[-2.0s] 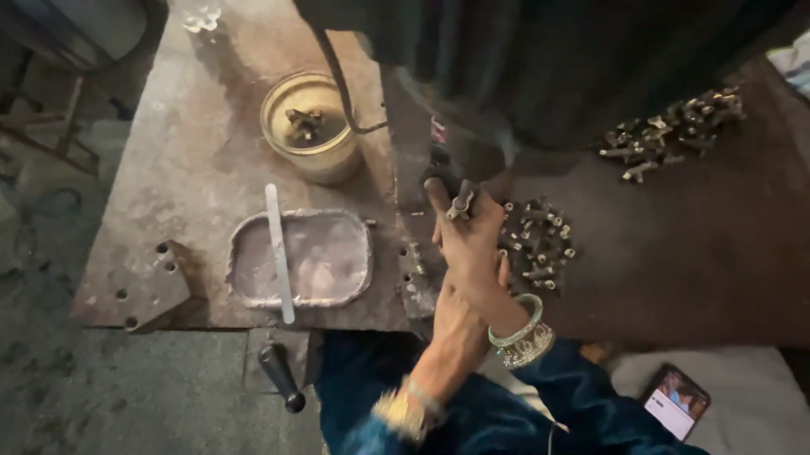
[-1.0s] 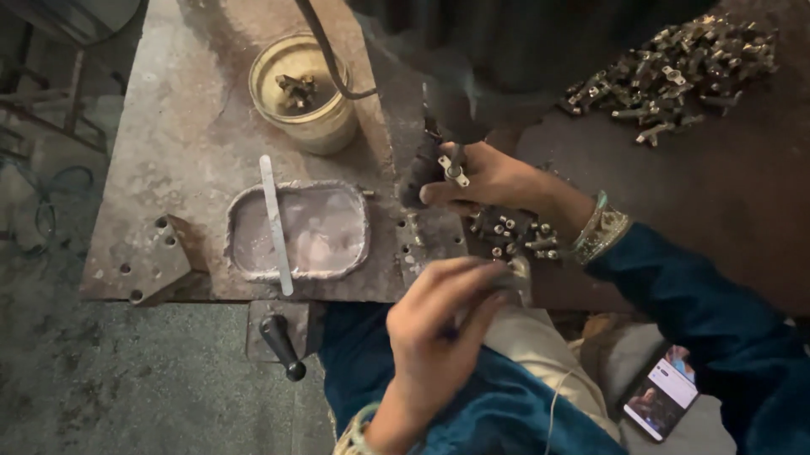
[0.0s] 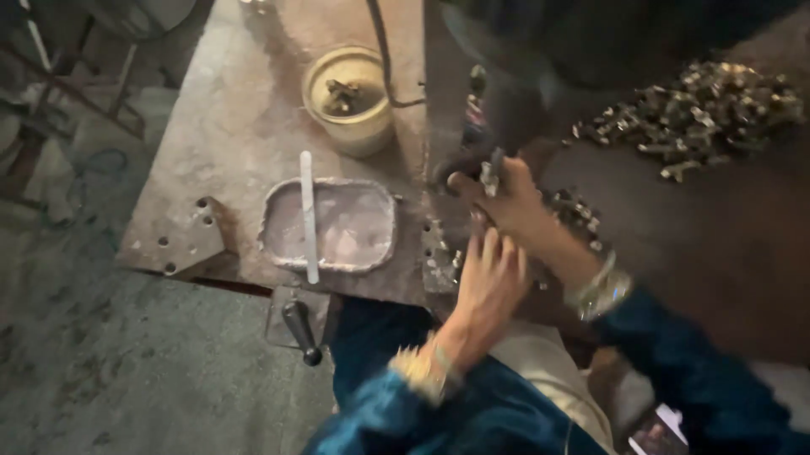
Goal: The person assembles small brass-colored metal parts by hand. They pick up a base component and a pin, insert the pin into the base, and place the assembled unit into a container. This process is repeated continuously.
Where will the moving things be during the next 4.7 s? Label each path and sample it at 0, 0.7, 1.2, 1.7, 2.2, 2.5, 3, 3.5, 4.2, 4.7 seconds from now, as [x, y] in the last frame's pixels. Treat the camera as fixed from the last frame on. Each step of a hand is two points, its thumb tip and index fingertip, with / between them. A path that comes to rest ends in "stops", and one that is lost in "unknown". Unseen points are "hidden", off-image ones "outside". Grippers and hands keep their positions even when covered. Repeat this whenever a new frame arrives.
brass valve body: [490, 177] [498, 192] [497, 189] [496, 188] [493, 186] [493, 190] [490, 187] [477, 180] [379, 162] hidden
brass valve body: [457, 263] [457, 263] [457, 263] [457, 263] [457, 263] [457, 263] [457, 263] [457, 263] [457, 263] [473, 208]
dark holding tool: [458, 171] [479, 155] [472, 159] [476, 153] [474, 156] [475, 159] [471, 157] [456, 176] [472, 261] [497, 219]
thin metal pin: [482, 220] [384, 247] [434, 282] [445, 287] [450, 234] hidden hidden hidden hidden hidden
left hand: [511, 276]/[507, 255] [376, 252]/[379, 244] [431, 295]/[426, 282] [454, 291]/[443, 285] [453, 253]/[437, 239] [441, 272]/[428, 250] [441, 280]/[429, 256] [428, 238]/[410, 193] [382, 172]/[375, 150] [476, 232]/[467, 205]
right hand: [453, 180]/[455, 178] [467, 172]/[483, 190] [465, 172]/[473, 179] [465, 170]/[484, 181] [461, 166]/[471, 183] [466, 167]/[486, 192] [460, 167]/[469, 159] [467, 200]/[464, 194] [487, 273]/[471, 251] [487, 230]/[478, 205]

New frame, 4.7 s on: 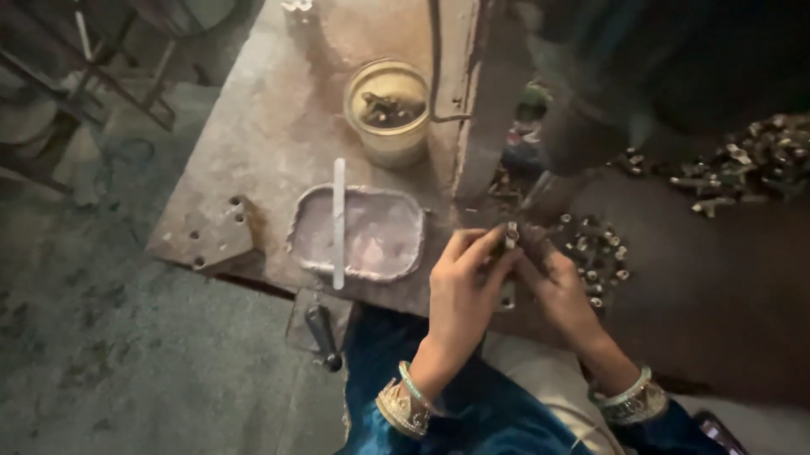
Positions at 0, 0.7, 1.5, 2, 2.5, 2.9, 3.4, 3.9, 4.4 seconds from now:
brass valve body: [510, 235] [521, 210] [523, 215] [518, 211] [528, 212] stops
brass valve body: hidden hidden hidden [502, 282] [486, 290] stops
dark holding tool: [529, 246] [538, 221] [534, 210] [532, 204] [546, 227] [551, 232] [547, 233] stops
thin metal pin: hidden hidden hidden hidden hidden [403, 258] [446, 291] [473, 306] [477, 257]
left hand: [512, 259]/[505, 231] [550, 308]/[557, 286] [516, 320]/[542, 291] [522, 314]/[527, 293] [518, 339]/[523, 325] [399, 269]/[404, 262] [439, 301]/[438, 291] [478, 314]/[468, 302] [480, 270]/[475, 256]
right hand: [519, 257]/[511, 230] [516, 232]/[509, 218] [525, 232]/[509, 217] [524, 228]/[513, 209] [524, 229]/[521, 212] [532, 233]/[525, 218] [527, 231]/[523, 218] [530, 229]/[524, 216] [517, 240]/[508, 217]

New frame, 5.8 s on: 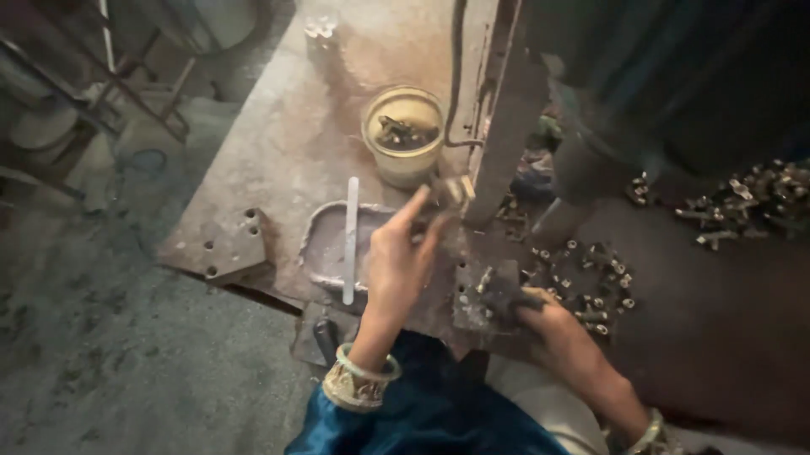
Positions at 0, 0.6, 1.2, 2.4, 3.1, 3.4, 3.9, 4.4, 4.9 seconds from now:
brass valve body: [487, 288] [518, 230] [517, 221] [522, 216] [531, 225] [536, 226] [534, 221] stops
brass valve body: hidden hidden hidden [524, 279] [492, 291] stops
dark holding tool: [509, 298] [537, 244] [541, 229] [541, 215] [551, 242] stops
thin metal pin: hidden hidden hidden hidden [406, 265] [416, 264] [475, 315] hidden hidden
left hand: [455, 230]/[448, 208] [521, 244]/[509, 217] [566, 287]/[567, 269] [525, 314]/[526, 290] [402, 267]/[410, 255] [408, 268]/[409, 256] [471, 334]/[466, 321] [490, 278]/[478, 255] [470, 285]/[458, 256]
right hand: [526, 336]/[507, 304] [519, 250]/[513, 239] [518, 241]/[517, 228] [530, 234]/[517, 216] [528, 239]/[523, 227] [535, 241]/[531, 227] [536, 235]/[527, 226] [532, 229]/[529, 216] [533, 232]/[524, 223]

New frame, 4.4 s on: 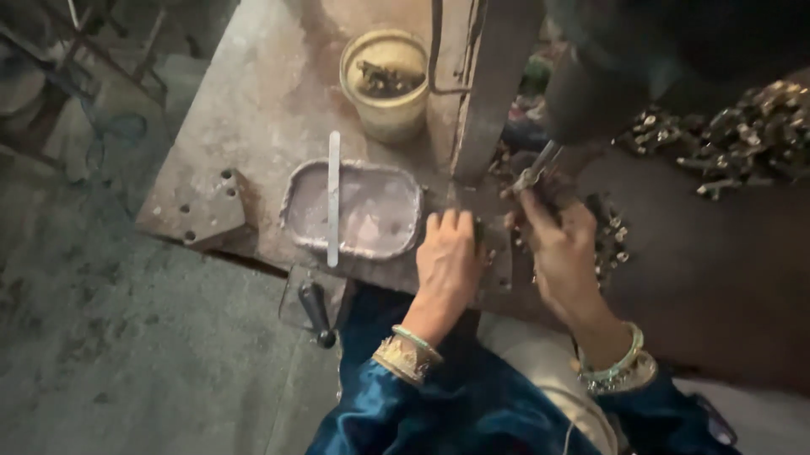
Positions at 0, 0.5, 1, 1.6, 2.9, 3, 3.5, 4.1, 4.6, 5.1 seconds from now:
brass valve body: [525, 181] [528, 180] [507, 216] [421, 130] hidden hidden hidden hidden hidden hidden
brass valve body: [489, 257] [489, 257] [489, 257] [489, 257] [528, 187] [526, 183] [532, 169] [519, 176] [516, 180] [514, 181]
brass valve body: hidden hidden hidden hidden hidden [544, 278] [504, 252] [477, 255] stops
dark holding tool: [547, 197] [549, 200] [528, 232] [493, 265] [538, 200] [537, 190] [540, 168] [536, 197] [548, 201] [545, 202]
thin metal pin: hidden hidden hidden hidden hidden hidden hidden hidden [396, 229] [439, 263]
left hand: [483, 246]/[471, 222] [461, 253]/[449, 224] [487, 238]/[504, 204] [429, 185]/[412, 151] [557, 270]/[565, 257] [539, 286]/[547, 269] [493, 291]/[511, 254] [522, 310]/[520, 296] [387, 243]/[396, 229] [434, 273]/[431, 262]
right hand: [527, 193]/[523, 179] [527, 195]/[518, 187] [519, 239]/[518, 213] [508, 302]/[492, 276] [523, 209]/[509, 196] [522, 206]/[505, 196] [523, 198]/[505, 183] [514, 197]/[508, 180] [529, 198]/[522, 184] [526, 198]/[521, 186]

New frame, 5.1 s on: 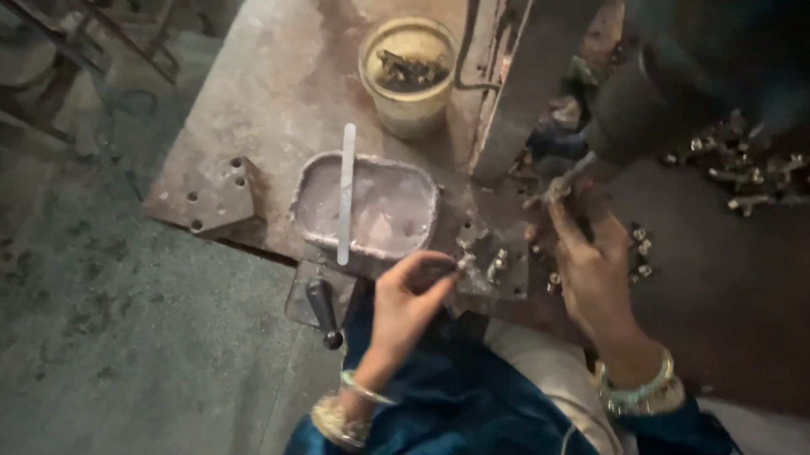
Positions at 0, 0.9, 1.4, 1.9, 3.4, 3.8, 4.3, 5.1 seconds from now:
brass valve body: [556, 190] [557, 184] [555, 186] [529, 214] hidden hidden hidden hidden
brass valve body: [497, 263] [497, 263] [497, 263] hidden [561, 189] [547, 185] [542, 191] [544, 181]
brass valve body: hidden hidden hidden hidden hidden hidden [554, 324] [503, 247]
dark holding tool: [578, 209] [579, 203] [576, 208] [548, 229] [573, 218] [576, 180] [572, 184] [572, 177]
thin metal pin: [459, 265] hidden hidden hidden hidden hidden hidden [531, 283]
left hand: [454, 275]/[451, 263] [488, 256]/[488, 236] [474, 268]/[465, 236] [511, 235]/[529, 202] [546, 215]/[518, 169] [565, 265]/[574, 249] [547, 312]/[550, 298] [492, 284]/[502, 256]
right hand: [558, 203]/[552, 191] [556, 198]/[549, 182] [555, 202]/[547, 186] [534, 234]/[527, 212] [550, 212]/[544, 195] [555, 203]/[543, 193] [554, 203]/[536, 194] [553, 201]/[536, 190]

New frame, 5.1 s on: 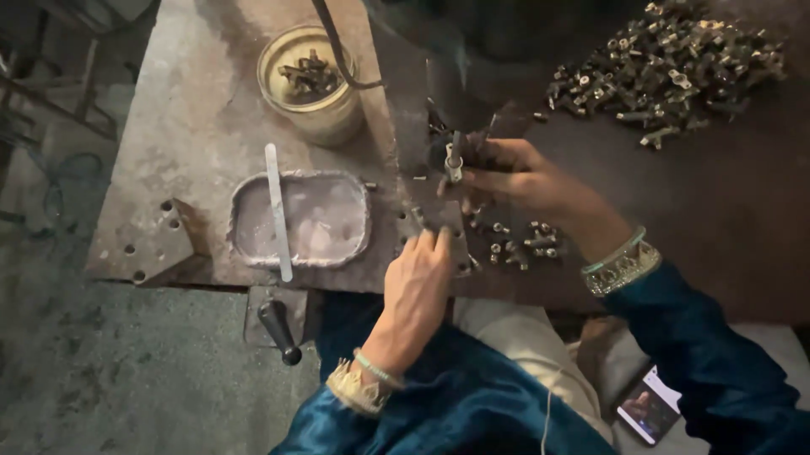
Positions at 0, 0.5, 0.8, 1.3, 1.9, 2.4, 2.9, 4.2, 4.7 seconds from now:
brass valve body: [437, 234] [446, 240] [446, 240] [446, 240] [446, 240] [446, 240] [446, 240] [445, 251] [452, 183]
dark holding tool: [478, 154] [483, 160] [488, 179] [490, 184] [483, 184] [484, 184] [485, 185] [468, 242] [479, 203]
thin metal pin: [473, 262] [466, 239] [427, 239] [355, 240] [431, 264] hidden hidden hidden hidden
left hand: [437, 271]/[442, 242] [482, 292]/[481, 277] [401, 273]/[405, 251] [350, 240]/[353, 225] [432, 291]/[427, 275] [435, 235]/[415, 219] [410, 254]/[399, 229] [415, 238]/[413, 221] [436, 202]/[421, 175]
right hand: [466, 180]/[450, 173] [469, 179]/[457, 165] [466, 185]/[458, 171] [469, 187]/[460, 181] [465, 186]/[455, 180] [462, 185]/[455, 174] [463, 184]/[454, 175] [472, 259]/[470, 235] [460, 204]/[453, 191]

